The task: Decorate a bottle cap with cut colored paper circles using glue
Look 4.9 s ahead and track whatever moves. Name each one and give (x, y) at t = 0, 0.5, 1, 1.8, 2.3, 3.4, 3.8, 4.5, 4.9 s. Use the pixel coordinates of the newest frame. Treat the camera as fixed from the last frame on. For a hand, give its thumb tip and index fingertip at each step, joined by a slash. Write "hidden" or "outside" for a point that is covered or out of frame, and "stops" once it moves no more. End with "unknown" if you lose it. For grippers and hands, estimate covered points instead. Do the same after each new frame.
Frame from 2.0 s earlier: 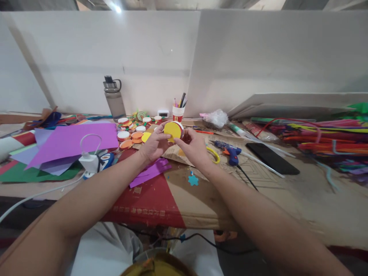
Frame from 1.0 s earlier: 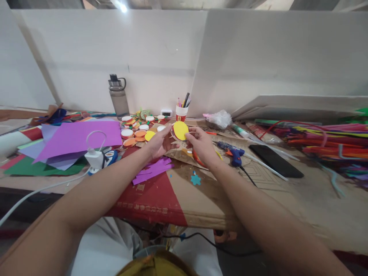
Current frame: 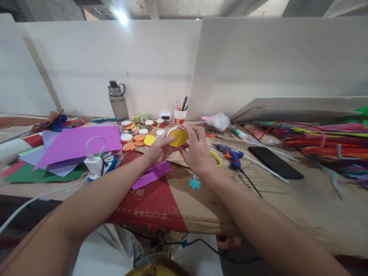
left hand: (176, 136)/(183, 127) (175, 143)/(181, 124) (174, 144)/(179, 125) (175, 145)/(179, 127) (173, 140)/(179, 132) (172, 138)/(180, 131) (172, 135)/(178, 133) (171, 129)/(181, 130) (171, 131)/(179, 129)
right hand: (181, 145)/(181, 125) (179, 144)/(180, 134) (179, 144)/(177, 133) (176, 145)/(176, 132) (175, 150)/(173, 131) (179, 147)/(174, 136) (175, 147)/(174, 136) stops

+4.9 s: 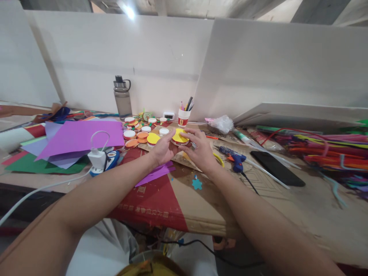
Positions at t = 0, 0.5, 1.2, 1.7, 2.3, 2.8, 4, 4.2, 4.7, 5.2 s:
yellow paper circle with rim: (180, 136) (179, 137) (183, 136) (183, 136) (184, 135) (186, 134) (184, 137) (186, 137) (191, 132) (187, 139)
left hand: (176, 129)/(185, 128) (176, 130)/(183, 129) (181, 141)/(185, 124) (182, 143)/(184, 125) (184, 144)/(186, 124) (181, 140)/(187, 123) (181, 135)/(188, 125) (182, 138)/(188, 126) (179, 143)/(181, 125) (183, 147)/(187, 126)
right hand: (179, 146)/(179, 135) (179, 147)/(179, 136) (180, 143)/(188, 125) (177, 147)/(187, 124) (181, 145)/(188, 123) (182, 144)/(190, 121) (185, 145)/(184, 124) (186, 146)/(185, 125) (187, 142)/(193, 121) (188, 133)/(185, 140)

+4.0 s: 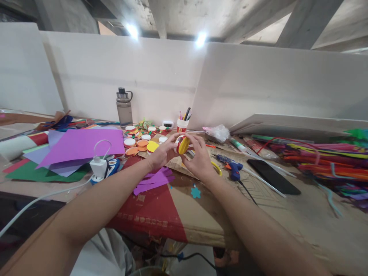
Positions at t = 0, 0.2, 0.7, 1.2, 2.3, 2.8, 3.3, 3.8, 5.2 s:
yellow paper circle with rim: (183, 146) (185, 146) (190, 142) (186, 148) (185, 147) (181, 144) (180, 145) (181, 146) (188, 144)
left hand: (181, 144)/(187, 134) (181, 147)/(187, 136) (179, 152)/(180, 135) (182, 156)/(186, 135) (188, 160)/(186, 141) (183, 151)/(182, 135) (183, 152)/(184, 143) (184, 154)/(185, 143) (184, 145)/(185, 144)
right hand: (184, 154)/(183, 134) (186, 155)/(184, 135) (186, 151)/(192, 131) (187, 142)/(184, 149) (180, 150)/(182, 142) (184, 146)/(187, 138) (183, 147)/(187, 145) (184, 147)/(188, 145) (189, 143)/(187, 147)

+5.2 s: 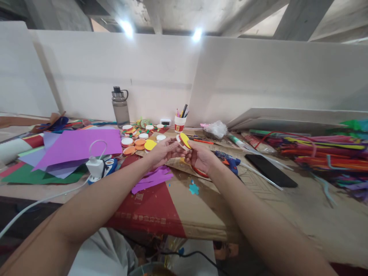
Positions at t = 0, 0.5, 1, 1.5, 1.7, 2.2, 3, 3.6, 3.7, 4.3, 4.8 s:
yellow paper circle with rim: (185, 141) (181, 144) (182, 142) (178, 145) stops
left hand: (180, 142)/(182, 141) (179, 140)/(180, 142) (179, 144)/(180, 139) (178, 144)/(175, 145) (176, 144)/(175, 145) (176, 144)/(175, 144) (173, 135)/(178, 139) (174, 139)/(179, 138) stops
right hand: (186, 141)/(184, 144) (184, 142)/(186, 146) (183, 144)/(183, 142) (178, 148)/(182, 142) (174, 154)/(180, 137) (175, 153)/(177, 140) (175, 152)/(180, 138) (176, 153)/(180, 139) (176, 153)/(180, 138) (175, 154)/(180, 140) (174, 156)/(180, 139)

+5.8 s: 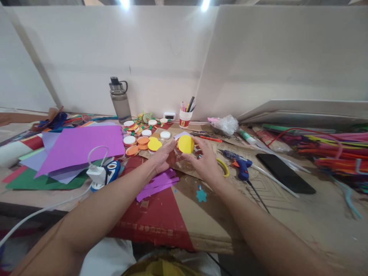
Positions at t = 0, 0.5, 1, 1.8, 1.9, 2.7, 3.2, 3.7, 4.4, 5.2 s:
yellow paper circle with rim: (186, 144) (186, 153) (185, 159) stops
white-rimmed cap with yellow top: (178, 146) (169, 139) (178, 145) (183, 148) (183, 148) (184, 149) (183, 148) (185, 151) stops
lavender paper circle: hidden (171, 139) (179, 145) (184, 150) (184, 149) (185, 150) (184, 150) (187, 152) stops
left hand: (178, 139)/(182, 139) (166, 132)/(168, 135) (176, 138)/(178, 136) (183, 147)/(188, 139) (183, 147)/(188, 140) (183, 147)/(188, 140) (182, 148)/(188, 140) (183, 153)/(189, 141) (185, 161)/(190, 141) (186, 162)/(190, 143)
right hand: (183, 152)/(189, 137) (183, 160)/(189, 150) (183, 157)/(187, 148) (188, 151)/(186, 140) (187, 152)/(186, 140) (189, 151)/(188, 148) (191, 149)/(191, 143) (191, 149)/(191, 145) (194, 148)/(196, 144) (195, 149)/(192, 145)

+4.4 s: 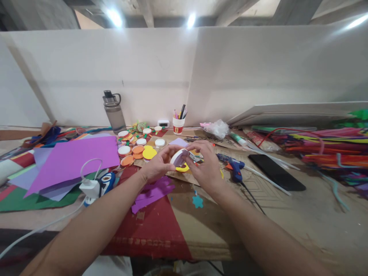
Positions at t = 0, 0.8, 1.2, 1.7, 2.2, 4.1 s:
white-rimmed cap with yellow top: (179, 157) (179, 158) (180, 158) (178, 155) (168, 156) (161, 167)
left hand: (178, 168)/(182, 149) (179, 169)/(182, 151) (179, 171)/(184, 151) (173, 159)/(182, 149) (167, 144)/(172, 148) unknown
right hand: (187, 155)/(188, 151) (187, 156)/(184, 152) (187, 158)/(187, 155) (186, 159)/(187, 157) (185, 155)/(187, 155) (171, 183)/(172, 184)

